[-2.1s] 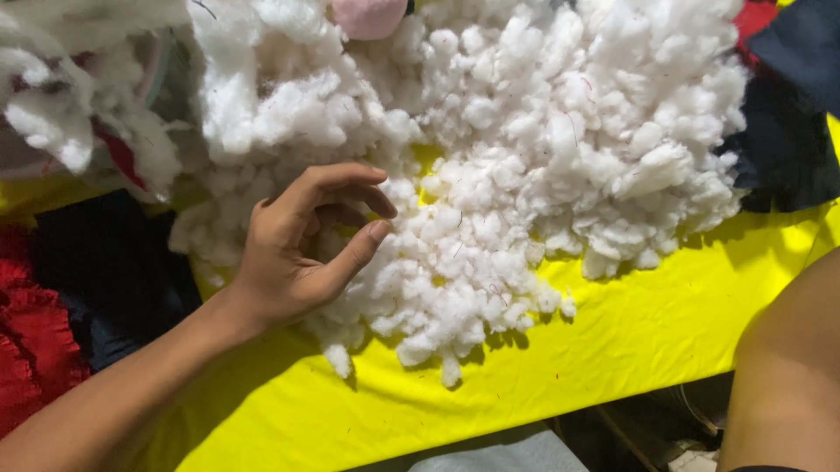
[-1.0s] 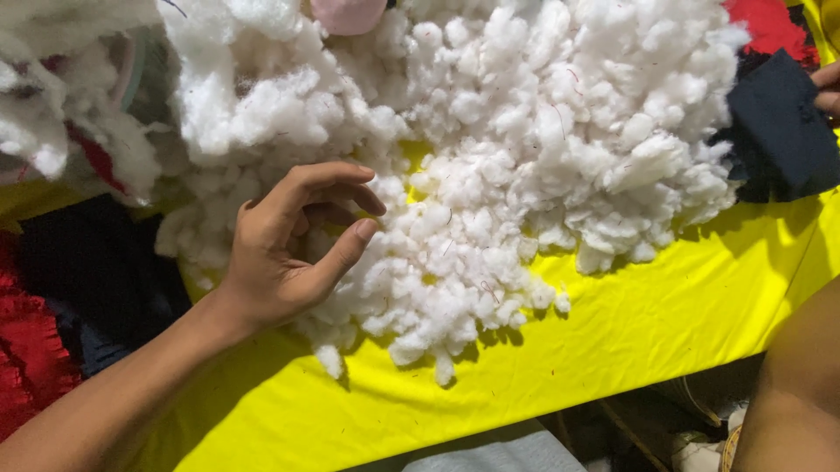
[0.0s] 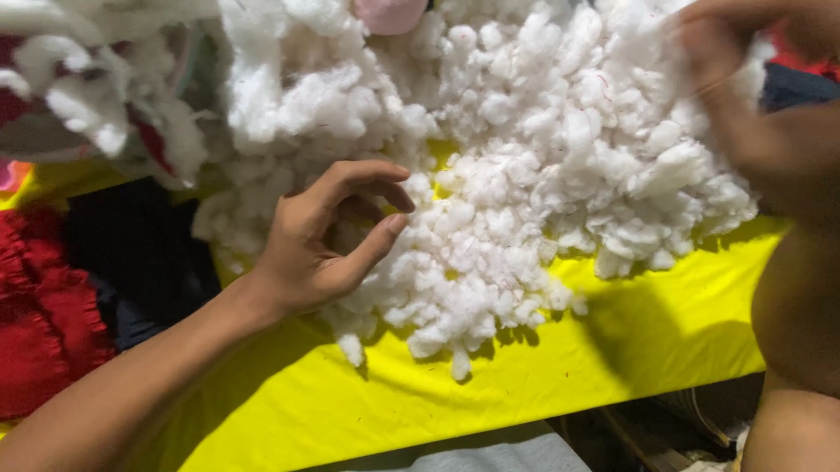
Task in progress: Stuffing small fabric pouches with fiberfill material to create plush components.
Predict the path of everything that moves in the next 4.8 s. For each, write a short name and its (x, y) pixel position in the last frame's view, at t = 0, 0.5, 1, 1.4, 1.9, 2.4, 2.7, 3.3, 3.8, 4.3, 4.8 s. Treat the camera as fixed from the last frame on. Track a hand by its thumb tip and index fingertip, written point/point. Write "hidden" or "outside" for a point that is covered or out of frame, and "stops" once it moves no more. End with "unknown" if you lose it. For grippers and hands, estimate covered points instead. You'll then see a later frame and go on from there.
navy fabric pouch: (138, 256) (138, 256) (138, 256) (138, 256) (162, 287) (167, 291) (243, 235) (368, 145) (335, 156) (343, 168) (337, 157)
left hand: (402, 220)/(401, 178) (403, 246)/(399, 241) (362, 231)/(361, 222) (117, 262)/(117, 224) (140, 233)/(110, 208) (81, 225)/(94, 225) (192, 207)/(194, 216) (393, 204)/(294, 132) (267, 179)/(291, 157) (362, 183)/(294, 138) (369, 187)/(255, 103)
right hand: (636, 37)/(632, 52) (368, 157)/(407, 175) (383, 180)/(386, 172) (365, 186)/(376, 178) (367, 186)/(377, 178) (367, 187)/(377, 180) (375, 176)/(387, 178) (399, 131)/(398, 110) (380, 159)/(388, 140) (386, 131)/(382, 118) (397, 129)/(393, 120)

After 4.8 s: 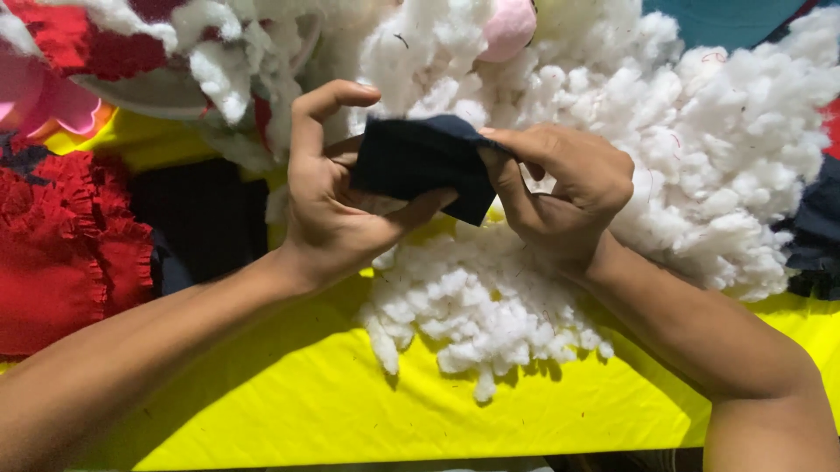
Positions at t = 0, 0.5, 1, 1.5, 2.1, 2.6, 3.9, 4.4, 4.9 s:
navy fabric pouch: (427, 163) (443, 145) (433, 142) (434, 146) (431, 165) (427, 174) (475, 191) (463, 180) (445, 172)
left hand: (450, 196)/(370, 98) (443, 182)/(387, 100) (437, 183)/(388, 139) (440, 174)/(431, 129) (424, 184)/(418, 150) (416, 186)/(402, 171) (457, 205)/(458, 208) (426, 176)/(429, 175) (419, 170)/(409, 164)
right hand: (493, 147)/(486, 138) (524, 138)/(514, 161) (502, 150)/(517, 140) (473, 161)/(469, 143) (444, 194)/(466, 182) (469, 200)/(469, 196) (521, 164)/(500, 158) (518, 155)/(488, 173) (451, 212)/(481, 199)

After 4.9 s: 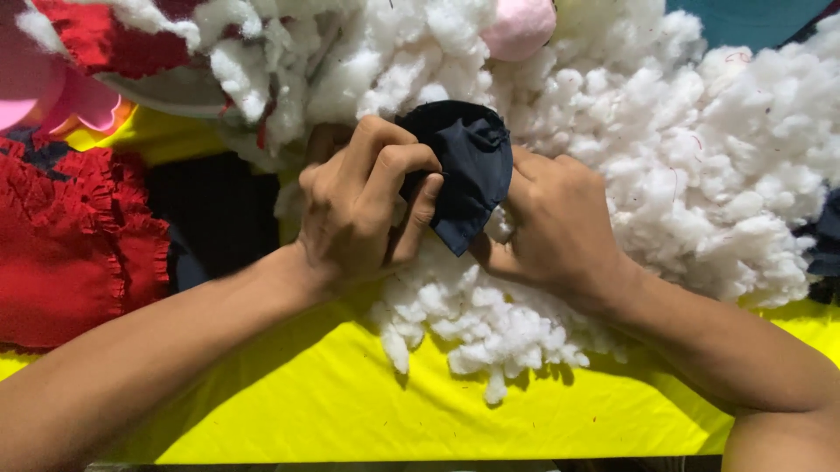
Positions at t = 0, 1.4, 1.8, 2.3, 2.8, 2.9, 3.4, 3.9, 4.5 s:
navy fabric pouch: (462, 168) (460, 152) (464, 145) (460, 158) (468, 163) (468, 159) (462, 166) (460, 155) (463, 153)
small white fiberfill tuft: hidden (501, 151) (495, 158) (488, 167) (481, 176) (479, 175) hidden hidden hidden
left hand: (433, 167)/(423, 161) (453, 173)/(455, 146) (456, 174)/(444, 173) (445, 180)/(436, 179) (441, 180)/(429, 177) (439, 180)/(425, 176) (431, 175)/(430, 185) (442, 172)/(436, 179) (456, 186)/(437, 164)
right hand: (464, 210)/(494, 198) (498, 167)/(518, 164) (460, 181)/(463, 167) (463, 179)/(484, 130) (456, 193)/(496, 135) (453, 191)/(496, 158) (449, 213)/(464, 185) (443, 195)/(470, 168) (468, 186)/(475, 172)

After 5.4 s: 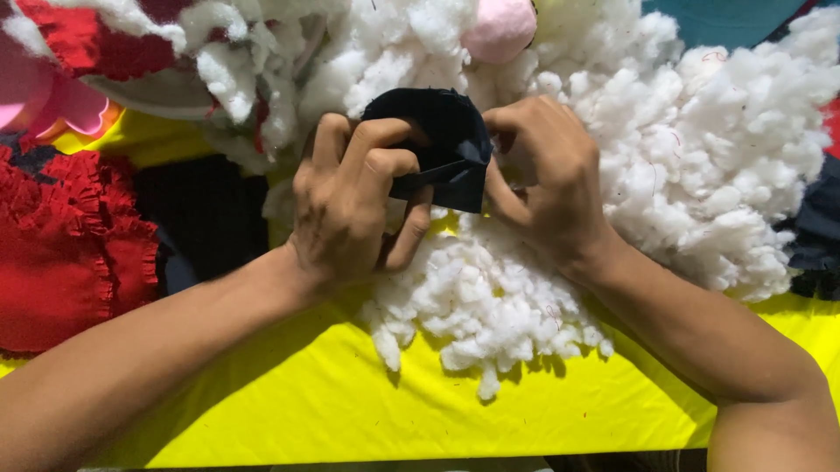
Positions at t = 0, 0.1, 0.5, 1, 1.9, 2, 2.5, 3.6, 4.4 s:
navy fabric pouch: (440, 144) (439, 144) (446, 144) (448, 146) (451, 147) (450, 148) (453, 151) (463, 148) (450, 153)
white fiberfill clump: hidden hidden (509, 128) (540, 132) (555, 135) (568, 155) (572, 61) hidden hidden
left hand: (423, 183)/(405, 171) (424, 186)/(407, 170) (430, 176)/(425, 168) (428, 173)/(425, 169) (430, 177)/(428, 171) (433, 178)/(428, 171) (433, 180)/(429, 171) (438, 217)/(429, 202) (424, 224)/(401, 225)
right hand: (483, 144)/(483, 132) (494, 128)/(494, 114) (535, 141)/(522, 132) (525, 129)/(544, 117) (555, 152)/(564, 118) (560, 153)/(559, 118) (561, 144)/(559, 120) (549, 240)/(542, 243) (479, 153)/(478, 127)

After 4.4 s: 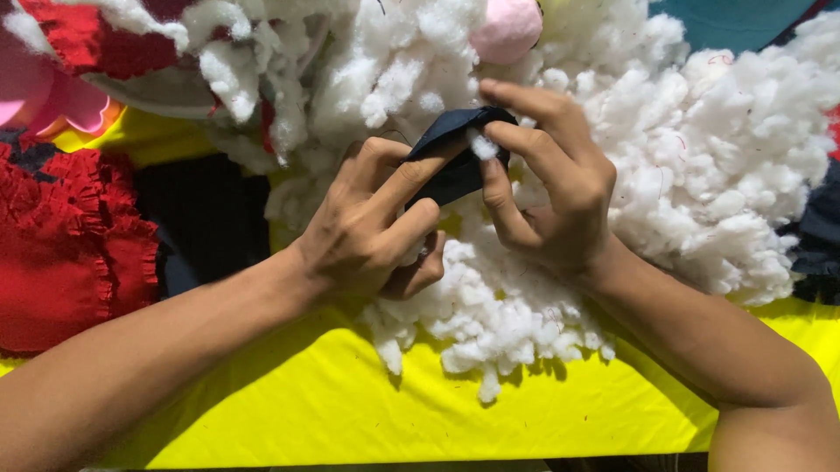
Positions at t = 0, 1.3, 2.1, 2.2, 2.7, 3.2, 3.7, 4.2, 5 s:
navy fabric pouch: (457, 155) (458, 177) (454, 169) (460, 169) (465, 166) (457, 176) (446, 180) stops
small white fiberfill tuft: hidden (397, 238) (406, 214) (420, 229) (475, 201) (472, 155) (448, 157) (455, 177) (450, 181)
left hand: (429, 227)/(406, 227) (429, 187)/(395, 219) (450, 204)/(401, 199) (457, 242)/(412, 210) (461, 208)/(459, 166) (444, 189)/(439, 192) (437, 220)/(429, 220) (444, 198)/(411, 165) (422, 180)/(447, 134)
right hand: (486, 156)/(485, 129) (435, 230)/(458, 193) (442, 216)/(474, 181) (437, 248)/(461, 223) (479, 211)/(480, 201) (486, 152)/(486, 148) (466, 189)/(458, 171) (455, 192)/(479, 162) (441, 209)/(471, 147)

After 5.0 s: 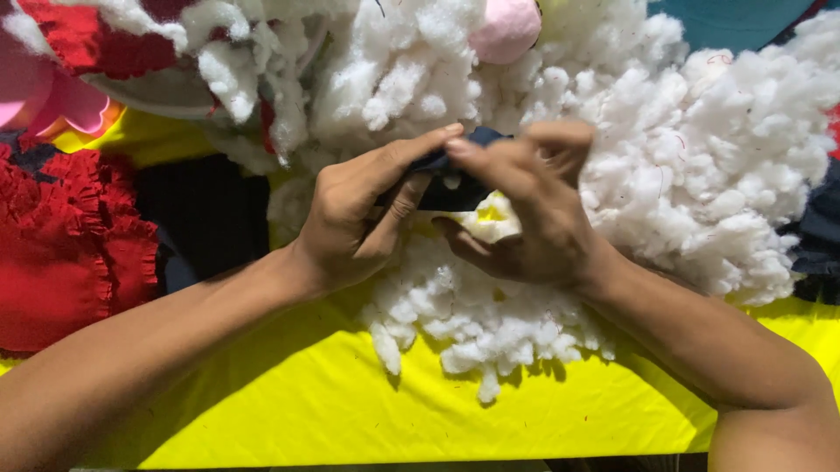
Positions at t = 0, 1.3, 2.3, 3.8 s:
navy fabric pouch: (446, 173) (433, 158) (414, 127) (444, 168)
left hand: (424, 180)/(449, 134) (376, 163)/(411, 123) (418, 170)/(383, 94) (419, 183)/(442, 137)
right hand: (443, 209)/(472, 147) (508, 169)/(526, 156) (490, 152)/(500, 155) (462, 196)/(471, 173)

